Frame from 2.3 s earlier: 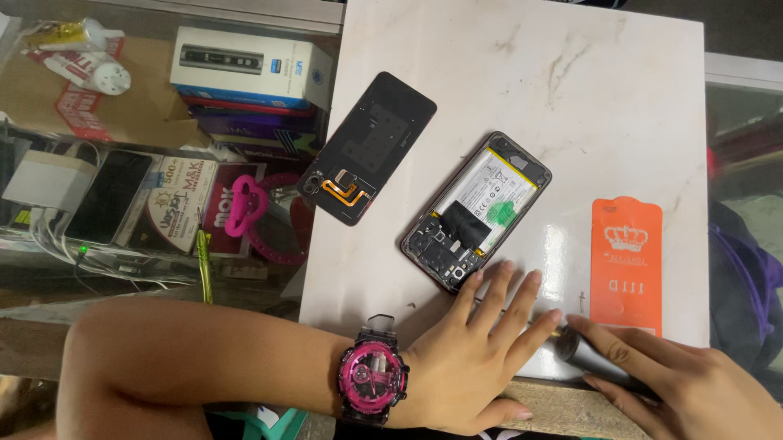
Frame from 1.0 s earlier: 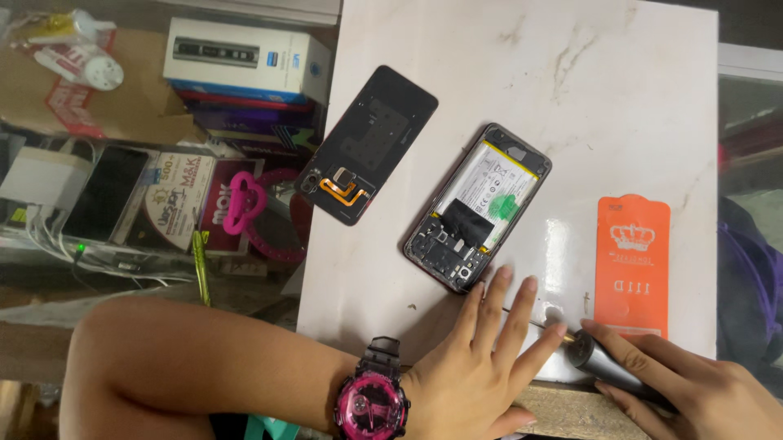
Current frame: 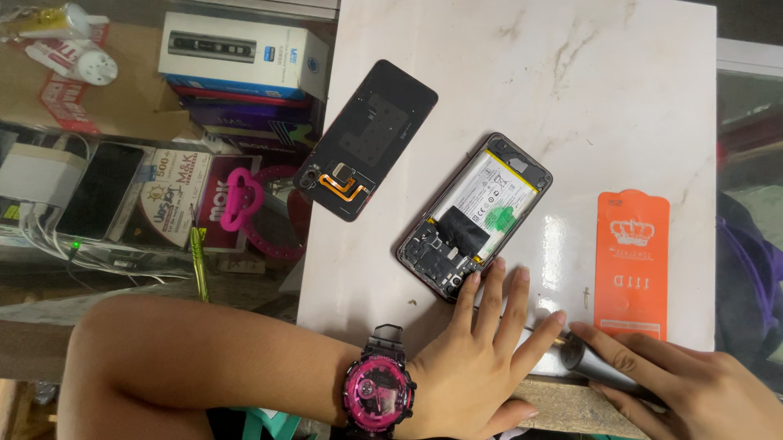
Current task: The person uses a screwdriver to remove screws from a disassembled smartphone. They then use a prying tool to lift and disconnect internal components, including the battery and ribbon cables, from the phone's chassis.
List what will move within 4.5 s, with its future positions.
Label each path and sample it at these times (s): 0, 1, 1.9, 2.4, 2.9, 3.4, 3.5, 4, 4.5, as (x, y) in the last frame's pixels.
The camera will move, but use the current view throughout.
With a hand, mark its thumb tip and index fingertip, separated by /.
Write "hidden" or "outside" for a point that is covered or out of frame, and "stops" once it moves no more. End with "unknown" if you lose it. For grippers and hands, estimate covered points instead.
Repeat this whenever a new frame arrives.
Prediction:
grey electric tool with long thin metal bit: (604, 369) (613, 370) (630, 360) (623, 369) (632, 352) (632, 337) (632, 336) (628, 335) (623, 335)
left hand: (532, 412)/(557, 313) (530, 412)/(519, 313) (431, 313)/(470, 245) (434, 298)/(467, 237) (447, 296)/(469, 232) (446, 300)/(477, 254) (448, 293)/(484, 264) (448, 307)/(490, 286) (453, 310)/(483, 285)
right hand: (604, 395)/(586, 328) (614, 394)/(592, 329) (631, 384)/(615, 319) (630, 397)/(605, 332) (637, 378)/(611, 311) (642, 359)/(603, 298) (641, 359)/(602, 298) (636, 351)/(603, 297) (631, 351)/(591, 293)

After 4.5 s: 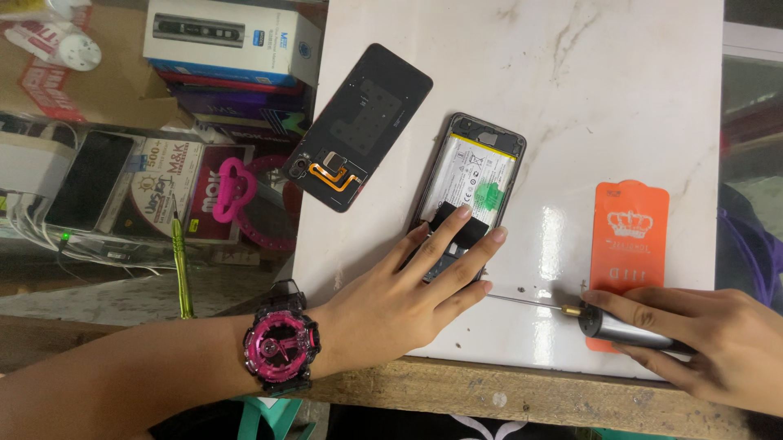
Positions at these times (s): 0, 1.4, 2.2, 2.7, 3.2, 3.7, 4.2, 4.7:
grey electric tool with long thin metal bit: (625, 331) (630, 337) (629, 335) (628, 334) (628, 343) (631, 332) (623, 348) (611, 348)
left hand: (454, 308)/(484, 282) (441, 292)/(472, 267) (448, 312)/(478, 284) (446, 307)/(468, 273) (444, 297)/(452, 280) (462, 301)/(480, 280) (482, 373)/(462, 278) (481, 368)/(457, 280)
right hand: (633, 347)/(593, 289) (643, 355)/(602, 297) (641, 354)/(604, 297) (639, 352)/(604, 296) (635, 361)/(596, 304) (640, 349)/(607, 288) (626, 372)/(608, 308) (617, 374)/(589, 304)

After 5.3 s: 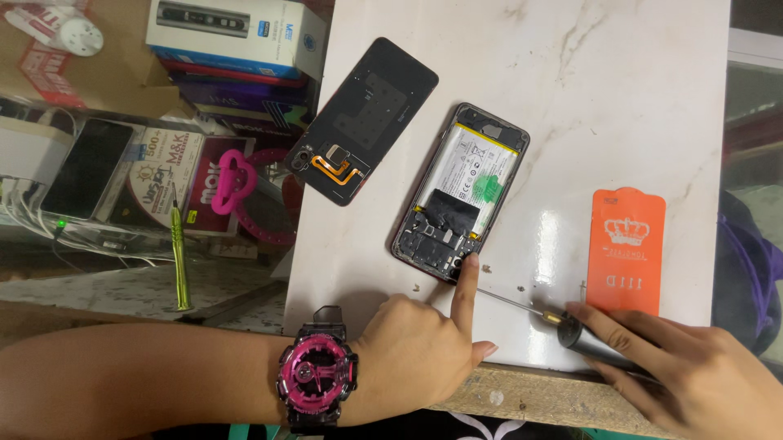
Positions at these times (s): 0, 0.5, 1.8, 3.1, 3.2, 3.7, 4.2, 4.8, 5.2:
opened smartphone with exposed battery: (460, 196) (460, 193) (458, 194) (460, 196) (460, 196) (473, 218) (473, 218) (474, 215) (486, 204)
grey electric tool with long thin metal bit: (601, 348) (594, 343) (590, 342) (581, 346) (583, 349) (646, 387) (655, 424) (682, 334) (605, 341)
left hand: (485, 358)/(461, 266) (486, 352)/(463, 260) (485, 354)/(463, 262) (431, 333)/(467, 257) (430, 336)/(461, 262) (459, 385)/(458, 358) (451, 436)/(454, 418) (406, 306)/(481, 223) (452, 293)/(477, 209)
right hand: (606, 371)/(581, 298) (600, 363)/(581, 301) (597, 362)/(575, 295) (587, 376)/(556, 305) (589, 375)/(565, 309) (648, 409)/(618, 347) outside/(625, 382) (677, 357)/(676, 294) (612, 366)/(591, 298)

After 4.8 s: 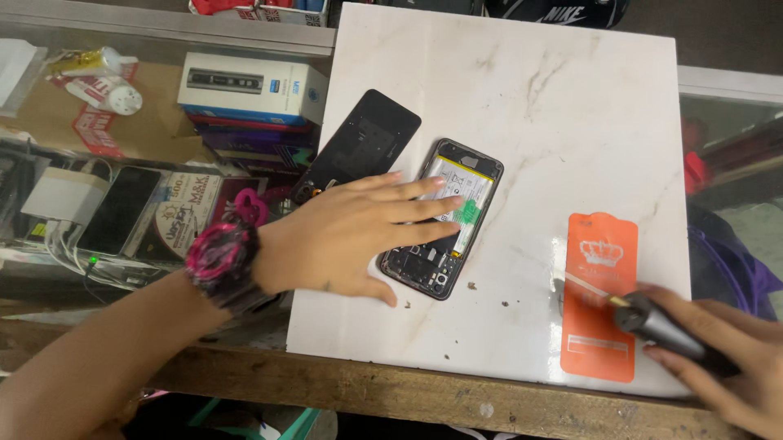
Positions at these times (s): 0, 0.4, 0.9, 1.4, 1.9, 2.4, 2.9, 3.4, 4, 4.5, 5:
opened smartphone with exposed battery: (445, 219) (459, 211) (455, 211) (453, 210) (453, 209) (452, 211) (450, 209) (451, 210) (451, 212) (447, 211) (453, 219)
grey electric tool with long thin metal bit: (664, 332) (590, 342) (586, 343) (587, 343) (588, 348) (589, 350) (597, 353) (599, 353) (601, 353) (612, 342) (655, 332)
left hand: (394, 305)/(455, 227) (437, 294)/(454, 217) (499, 417)/(525, 328) (508, 421)/(550, 338) (508, 411)/(518, 305) (510, 410)/(512, 300) (512, 405)/(518, 300) (520, 401)/(526, 296) (522, 401)/(522, 297) (511, 354)/(531, 275) (416, 251)/(495, 242)
right hand: (663, 355)/(655, 294) (599, 366)/(574, 301) (596, 366)/(569, 304) (595, 365)/(572, 302) (592, 375)/(575, 307) (594, 377)/(573, 314) (602, 381)/(586, 315) (606, 381)/(585, 310) (606, 379)/(586, 311) (613, 362)/(595, 300) (644, 349)/(638, 285)

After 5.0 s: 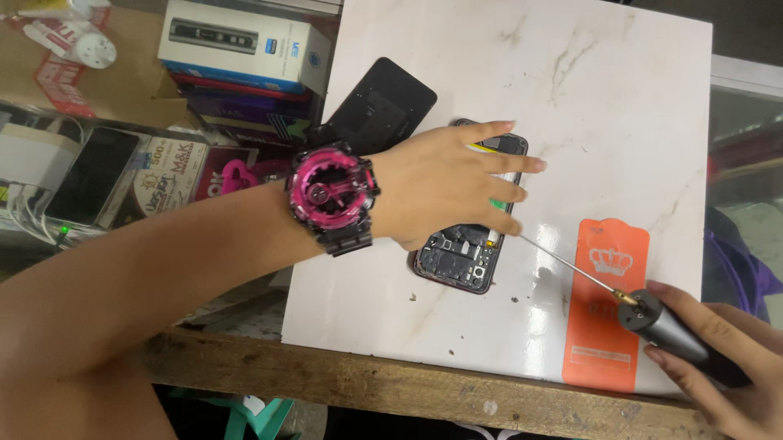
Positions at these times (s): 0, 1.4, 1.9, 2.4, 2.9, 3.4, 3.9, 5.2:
opened smartphone with exposed battery: (470, 208) (418, 249) (418, 250) (418, 248) (419, 248) (418, 250) (428, 257) (446, 264)
grey electric tool with long thin metal bit: (670, 332) (633, 347) (632, 350) (640, 345) (651, 346) (657, 343) (672, 343) (698, 346)
left hand: (425, 239)/(513, 234) (502, 381)/(536, 290) (537, 366)/(568, 272) (565, 360)/(602, 267) (573, 357)/(616, 263) (578, 355)/(628, 257) (488, 282)/(522, 173) (513, 241)/(478, 181)
right hand: (656, 349)/(656, 284) (627, 370)/(621, 299) (625, 373)/(619, 303) (630, 363)/(625, 294) (642, 362)/(635, 292) (646, 361)/(639, 292) (650, 358)/(652, 288) (677, 362)/(686, 293)

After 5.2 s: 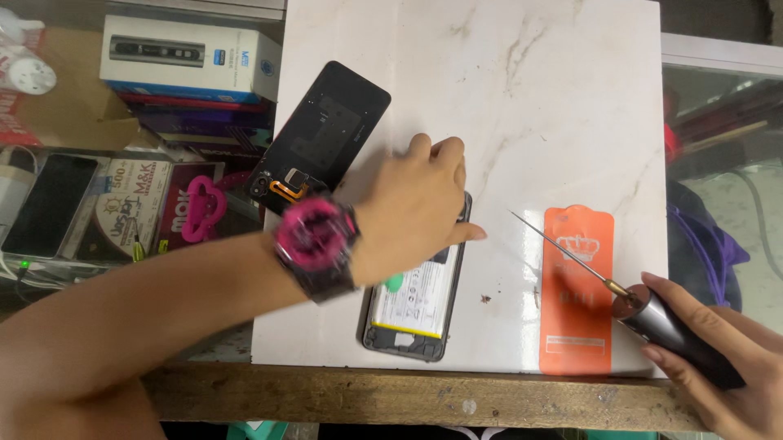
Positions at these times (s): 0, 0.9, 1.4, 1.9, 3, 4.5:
opened smartphone with exposed battery: (416, 271) (442, 248) (416, 294) (405, 294) (413, 292) (413, 294)
grey electric tool with long thin metal bit: (667, 330) (674, 316) (603, 334) (555, 302) (537, 289) (521, 282)
left hand: (480, 243)/(441, 186) (435, 212)/(415, 183) (374, 306)/(341, 240) (474, 406)/(485, 298) (477, 356)/(465, 248) (475, 345)/(454, 238)
right hand: (648, 347)/(652, 279) (641, 330)/(655, 259) (594, 359)/(593, 286) (564, 332)/(537, 259) (551, 314)/(515, 247) (531, 308)/(493, 238)

